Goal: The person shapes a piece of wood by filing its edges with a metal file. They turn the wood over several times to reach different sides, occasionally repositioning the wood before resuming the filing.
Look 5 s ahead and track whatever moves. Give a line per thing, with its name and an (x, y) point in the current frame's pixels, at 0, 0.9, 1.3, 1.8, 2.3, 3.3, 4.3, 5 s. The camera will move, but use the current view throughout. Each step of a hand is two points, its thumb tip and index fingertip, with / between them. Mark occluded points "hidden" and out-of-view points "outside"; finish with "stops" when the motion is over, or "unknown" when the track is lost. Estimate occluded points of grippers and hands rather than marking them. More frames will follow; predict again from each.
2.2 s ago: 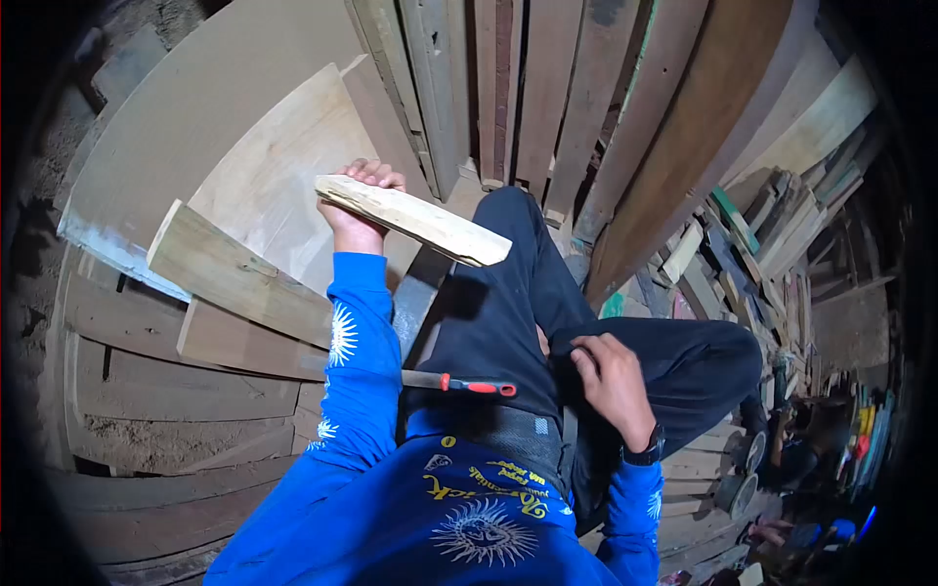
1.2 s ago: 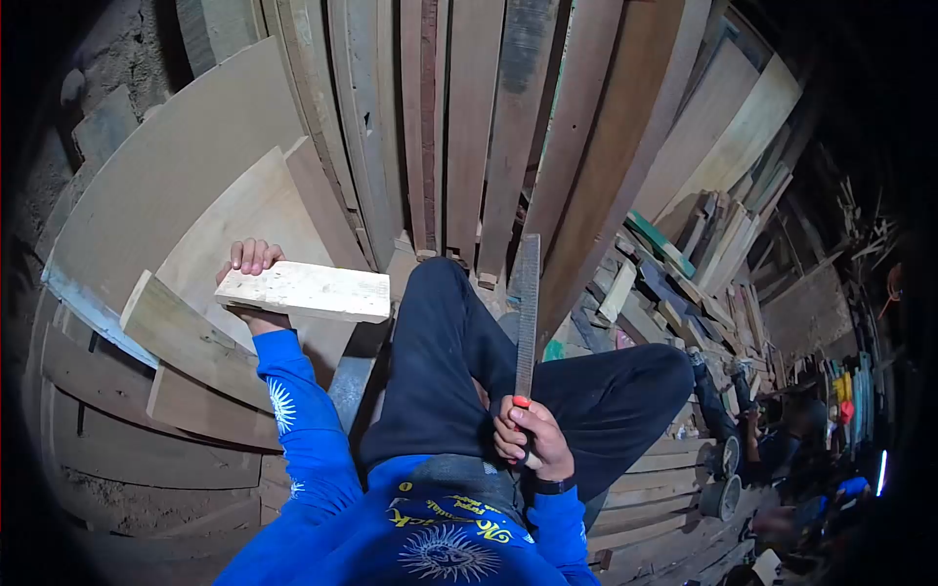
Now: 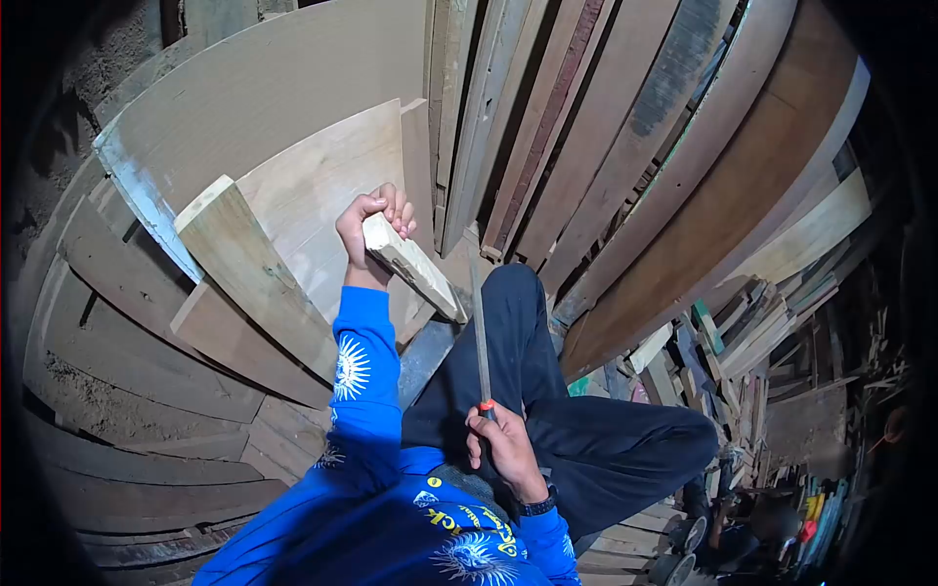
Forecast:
pale wooden block: (413, 265) (423, 260) (444, 265) (448, 262) (432, 257) (427, 331) (425, 320) (425, 334)
metal file with red and black handle: (482, 360) (471, 367) (485, 371) (486, 369) (484, 385) (530, 402) (502, 403) (509, 396)
left hand: (372, 192)/(377, 210) (400, 175)/(398, 198) (422, 184)/(417, 211) (428, 182)/(416, 207) (406, 187)/(401, 210) (378, 338)/(385, 332) (415, 345)/(402, 301) (420, 370)/(396, 304)
right hand: (470, 412)/(466, 419) (467, 426)/(469, 439) (478, 426)/(480, 441) (479, 424)/(482, 440) (476, 439)/(479, 452) (511, 459)/(513, 467) (494, 463)/(494, 467) (514, 462)/(516, 455)

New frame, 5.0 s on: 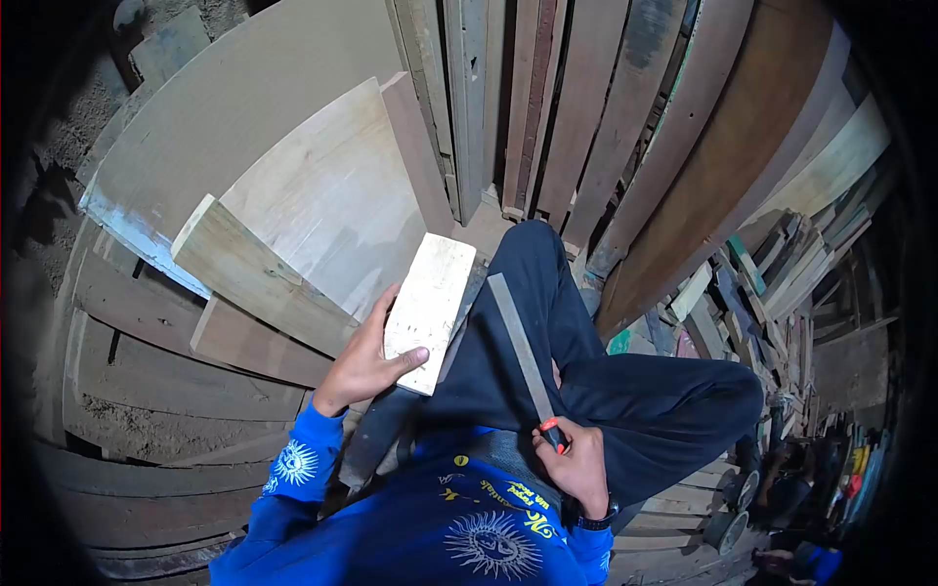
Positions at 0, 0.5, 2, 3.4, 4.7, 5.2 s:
pale wooden block: (429, 311) (431, 306) (442, 294) (439, 291) stops
metal file with red and black handle: (528, 366) (527, 353) (502, 352) (478, 295) (476, 284) (473, 275)
left hand: (428, 349)/(398, 283) (457, 385)/(417, 299) (437, 352)/(419, 290) stops
right hand: (539, 437)/(541, 429) (535, 414)/(544, 411) (525, 393)/(516, 406) (500, 333)/(491, 350) (495, 321)/(492, 332) (497, 311)/(495, 326)

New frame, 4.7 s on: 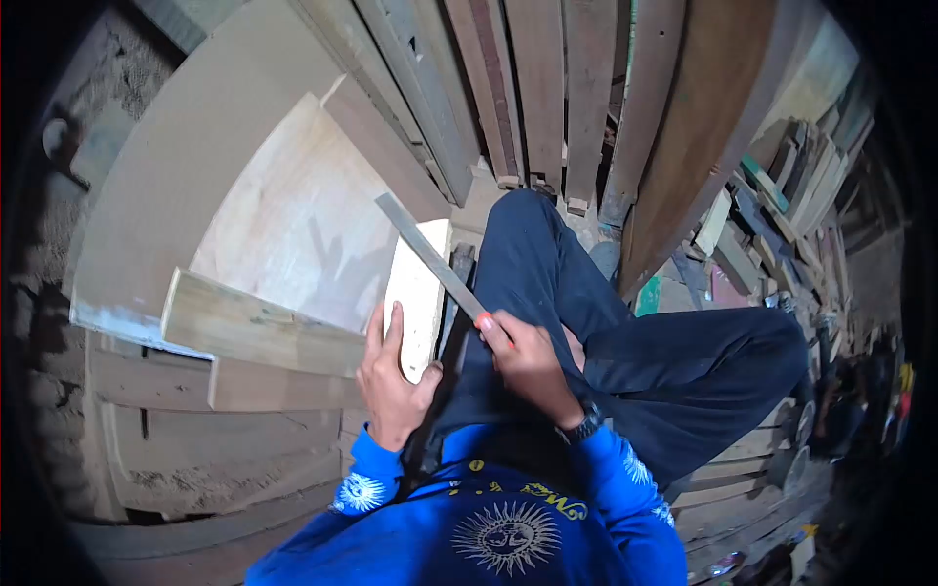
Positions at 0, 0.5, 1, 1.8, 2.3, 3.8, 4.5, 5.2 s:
metal file with red and black handle: (453, 284) (450, 274) (444, 280) (455, 310) (450, 310) (455, 285) (480, 301) (525, 313)
right hand: (480, 322)/(485, 331) (484, 307)/(488, 323) (476, 315)/(479, 326) (491, 349)/(495, 363) (485, 349)/(493, 363) (484, 322)/(494, 337) (507, 338)/(509, 360) (539, 369)/(540, 378)

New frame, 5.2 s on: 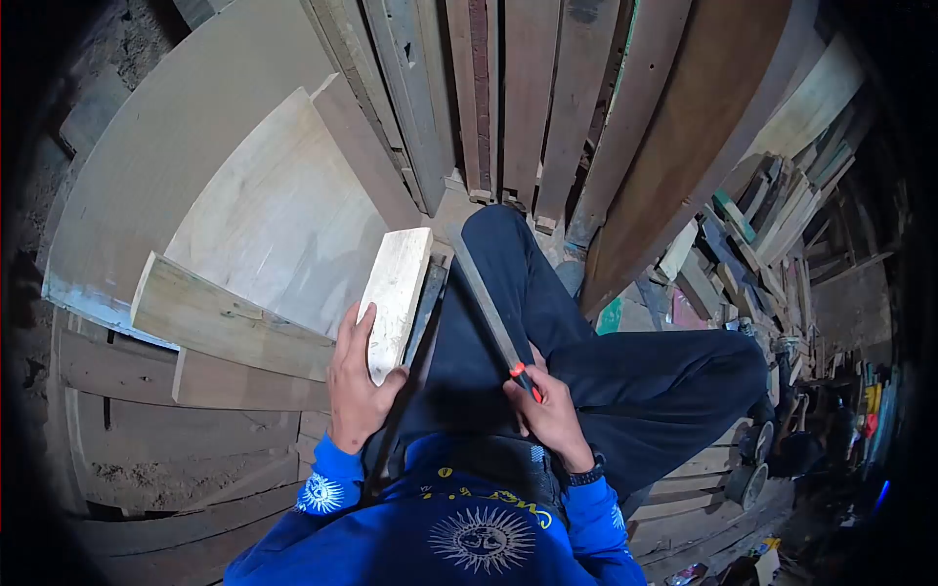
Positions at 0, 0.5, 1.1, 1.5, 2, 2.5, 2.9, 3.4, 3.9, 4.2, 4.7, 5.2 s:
pale wooden block: (393, 303) (384, 315) (362, 293) (381, 306) (363, 328) (395, 351) (390, 354) (396, 338) (385, 329) (383, 321) (384, 318) (389, 324)
metal file with red and black handle: (495, 325) (491, 348) (540, 346) (546, 352) (543, 353) (519, 360) (485, 371) (475, 372) (473, 372) (479, 371) (476, 363) (466, 349)
left hand: (401, 369)/(370, 300) (378, 381)/(357, 310) (350, 373)/(344, 307) (361, 376)/(360, 312) (337, 375)/(342, 319) (375, 413)/(376, 349) (398, 421)/(380, 354) (421, 391)/(378, 335) (398, 367)/(361, 309) (389, 357)/(364, 300) (392, 349)/(372, 293) (395, 355)/(376, 296)
right hand: (506, 380)/(507, 389) (509, 411)/(514, 404) (542, 405)/(540, 397) (543, 407)/(542, 403) (542, 407)/(541, 403) (533, 419)/(536, 407) (513, 425)/(517, 406) (505, 427)/(509, 401) (503, 424)/(500, 402) (506, 425)/(503, 404) (501, 409)/(502, 390) (498, 394)/(495, 376)

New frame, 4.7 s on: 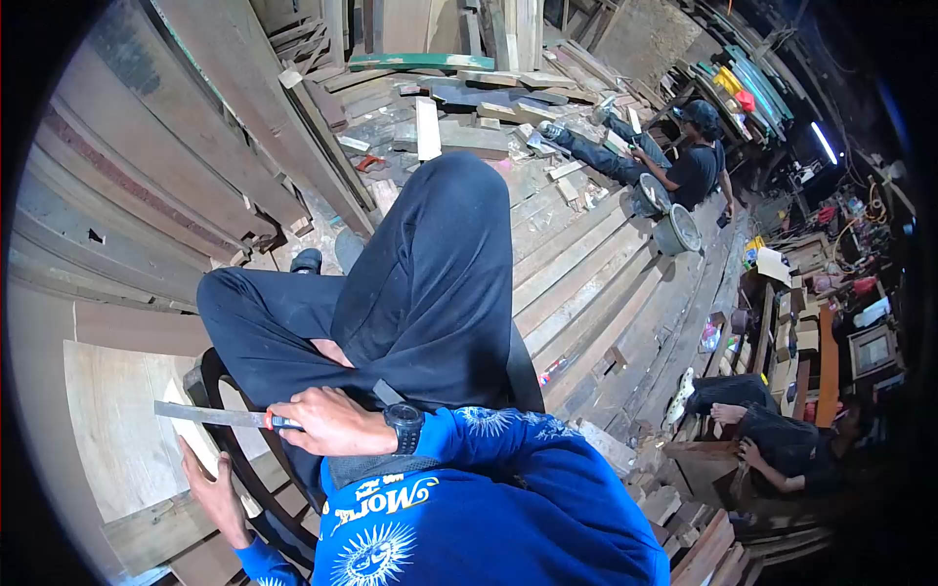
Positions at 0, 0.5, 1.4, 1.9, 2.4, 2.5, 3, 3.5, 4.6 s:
metal file with red and black handle: (236, 418) (220, 416) (211, 414) (213, 412) (213, 409) (231, 411) (228, 416) (233, 417) (235, 403)
right hand: (288, 430)/(278, 415) (273, 423)/(260, 412) (260, 421)/(247, 404) (258, 423)/(248, 407) (259, 422)/(249, 404) (281, 428)/(272, 410) (277, 432)/(267, 414) (283, 433)/(271, 417) (276, 423)/(272, 404)

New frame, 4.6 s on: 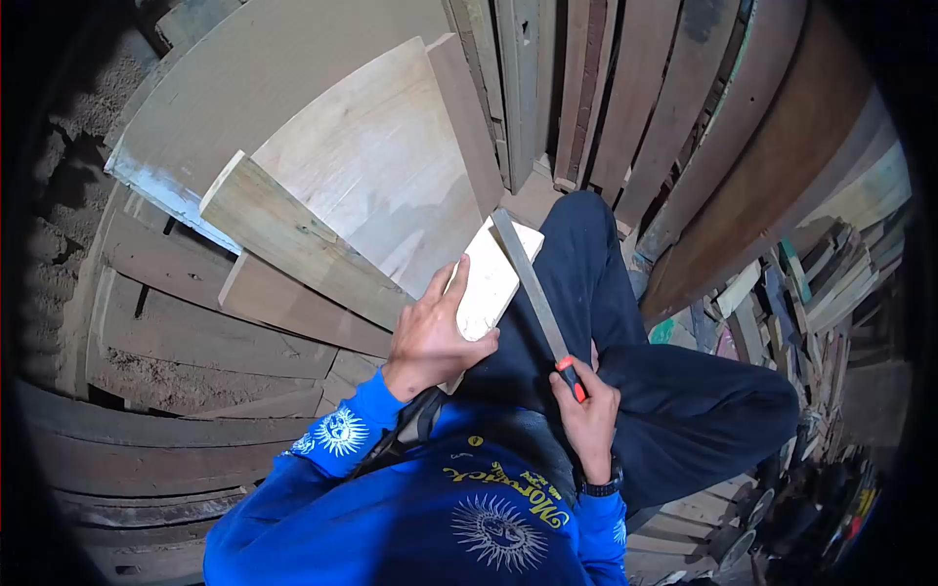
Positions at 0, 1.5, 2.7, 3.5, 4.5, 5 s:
left hand: (490, 330)/(456, 249) (492, 335)/(459, 252) (478, 326)/(477, 254) (479, 325)/(469, 254) stops
right hand: (553, 366)/(564, 351) (560, 373)/(571, 359) (552, 347)/(559, 328) (566, 369)/(569, 353) stops

